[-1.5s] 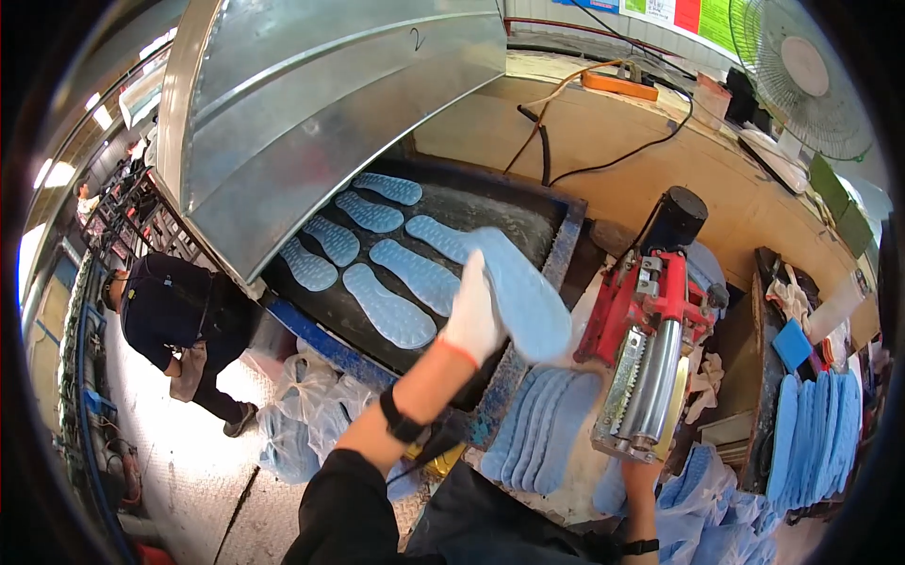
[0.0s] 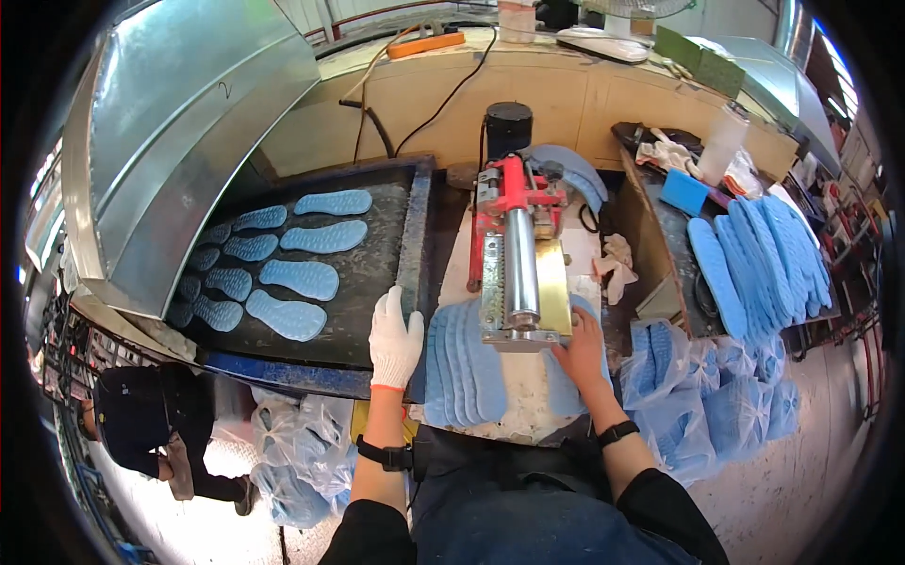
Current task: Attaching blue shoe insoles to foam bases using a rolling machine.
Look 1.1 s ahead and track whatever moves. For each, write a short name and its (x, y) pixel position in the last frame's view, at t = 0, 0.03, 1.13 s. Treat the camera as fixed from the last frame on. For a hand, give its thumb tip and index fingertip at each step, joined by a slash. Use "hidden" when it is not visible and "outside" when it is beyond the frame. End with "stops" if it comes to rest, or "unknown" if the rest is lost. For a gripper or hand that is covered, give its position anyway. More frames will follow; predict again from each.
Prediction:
blue shoe insole: (577, 356) (576, 355) (550, 276)
left hand: (415, 317)/(396, 289) (416, 315)/(397, 288) (424, 293)/(422, 258)
right hand: (554, 344)/(570, 321) (554, 343)/(571, 321) (572, 306)/(558, 279)

